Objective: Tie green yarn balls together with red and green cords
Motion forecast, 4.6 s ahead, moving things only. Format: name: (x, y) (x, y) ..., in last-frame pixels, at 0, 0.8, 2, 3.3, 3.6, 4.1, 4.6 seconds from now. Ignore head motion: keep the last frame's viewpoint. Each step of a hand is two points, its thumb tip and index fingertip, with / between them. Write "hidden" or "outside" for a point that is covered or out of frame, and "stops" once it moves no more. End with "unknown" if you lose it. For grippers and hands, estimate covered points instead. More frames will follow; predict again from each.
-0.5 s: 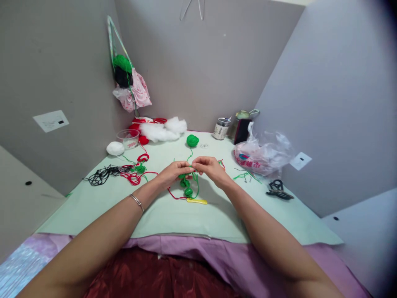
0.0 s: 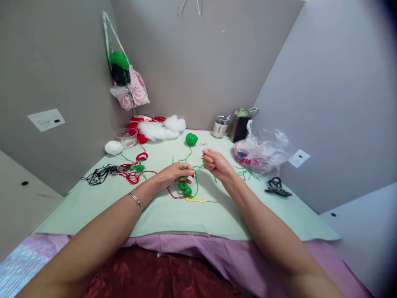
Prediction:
green crocheted piece with red trim: (184, 183) (181, 178) (177, 167) (179, 170) (175, 170) stops
orange-handled thread snips: (215, 161) (206, 159) (205, 152) (205, 155) (208, 158) stops
left hand: (196, 171)/(193, 175) (190, 169)/(193, 167) (185, 161)/(186, 152) (187, 163)/(187, 152) (182, 156)/(182, 150) (168, 153)/(168, 146) unknown
right hand: (201, 153)/(205, 157) (211, 152)/(212, 153) (211, 153)/(206, 156) (204, 157)/(205, 158) (198, 167)/(196, 169) (196, 169)/(194, 171) (195, 170)/(193, 172)

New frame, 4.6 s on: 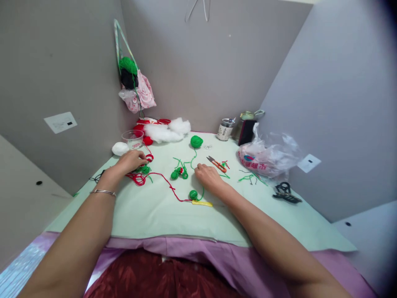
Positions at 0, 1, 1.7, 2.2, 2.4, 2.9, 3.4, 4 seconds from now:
small green yarn ball with tail: (194, 195) (196, 183) (176, 156) (195, 185) (185, 178) (184, 175) hidden hidden
right hand: (201, 173)/(198, 174) (205, 159)/(204, 161) (202, 166)/(202, 168) (200, 167)/(200, 169) (200, 165)/(200, 168) (197, 168)/(196, 170) (199, 160)/(200, 161) (198, 163)/(195, 167)

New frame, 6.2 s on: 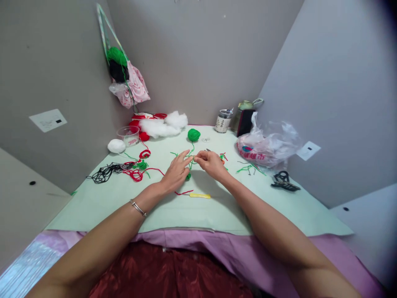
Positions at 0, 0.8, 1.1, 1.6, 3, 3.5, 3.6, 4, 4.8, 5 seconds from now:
green crocheted piece with red trim: (180, 170) (180, 170) (180, 170) (180, 170) (180, 170) (180, 170) (180, 170) (179, 169) (178, 169) (175, 161)
small green yarn ball with tail: (188, 175) (188, 176) (188, 175) (187, 175) (187, 171) (187, 170) (186, 170) (188, 177) (200, 175) (200, 175)
left hand: (188, 168)/(195, 159) (189, 159)/(188, 162) (189, 159)/(188, 162) (186, 160)/(185, 162) (184, 160)/(180, 161) (184, 153)/(187, 156) (188, 157)/(190, 157) (196, 167)/(193, 171) (178, 167)/(179, 164) (181, 157)/(178, 158)
right hand: (193, 160)/(194, 165) (190, 162)/(191, 165) (190, 162)/(191, 167) (191, 161)/(191, 164) (191, 161)/(191, 163) (192, 159)/(192, 162) (193, 158)/(191, 161) (196, 153)/(200, 154) (201, 147)/(202, 150) (197, 151)/(200, 154)

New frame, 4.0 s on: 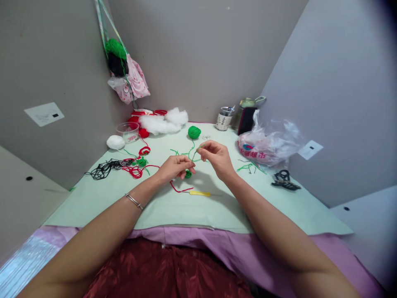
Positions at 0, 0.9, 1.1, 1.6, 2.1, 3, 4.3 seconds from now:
green crocheted piece with red trim: (180, 166) (178, 166) (176, 157) (179, 159) (181, 163) (184, 165) (189, 164)
small green yarn ball with tail: (188, 174) (201, 172) (200, 172) (198, 174) stops
left hand: (197, 164)/(193, 169) (178, 164)/(179, 161) (182, 154)/(178, 155) (182, 150)/(182, 150) (181, 147)/(184, 150) (188, 156)/(194, 157) (190, 164)/(194, 153)
right hand: (197, 150)/(201, 151) (202, 144)/(203, 147) (198, 148)/(201, 151) (187, 163)/(187, 163) (189, 162)/(185, 158) (198, 149)/(201, 150) (191, 157)/(191, 157)

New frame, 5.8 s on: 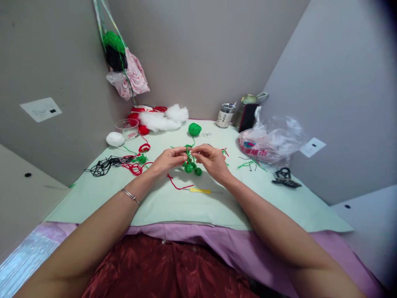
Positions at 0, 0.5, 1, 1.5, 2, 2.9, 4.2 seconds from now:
green crocheted piece with red trim: (189, 162) (189, 162) (189, 163) (188, 161) (186, 159) (183, 169) (186, 176)
small green yarn ball with tail: (198, 171) (198, 172) (198, 172) (199, 171) (199, 171) (194, 177) (193, 183)
left hand: (189, 158)/(193, 150) (189, 158)/(193, 150) (189, 159)/(193, 149) (189, 156)/(194, 148) (188, 153)/(191, 146) (192, 165)/(188, 159) (196, 169)/(194, 176)
right hand: (193, 155)/(191, 154) (193, 154)/(192, 155) (194, 155)/(191, 155) (191, 155)/(191, 156) (193, 155)/(192, 159) (190, 160)/(183, 160) (203, 142)/(206, 146)

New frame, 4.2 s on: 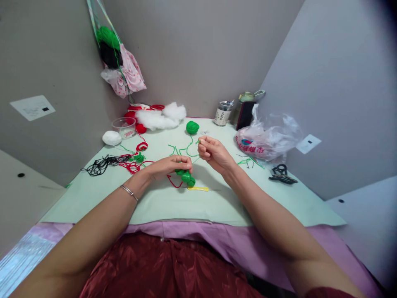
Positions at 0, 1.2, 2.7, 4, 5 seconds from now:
green crocheted piece with red trim: (184, 174) (183, 155) (185, 154) (185, 169) (187, 164)
small green yarn ball with tail: (190, 181) (184, 163) (191, 162) (188, 176) (193, 170)
left hand: (194, 167)/(191, 174) (183, 146)/(186, 149) (185, 151)/(187, 142) (192, 158)/(192, 160) (188, 155)/(189, 153)
right hand: (201, 140)/(204, 144) (199, 144)/(197, 142) (191, 152)/(192, 154) (197, 143)/(198, 146) (200, 143)/(200, 144)

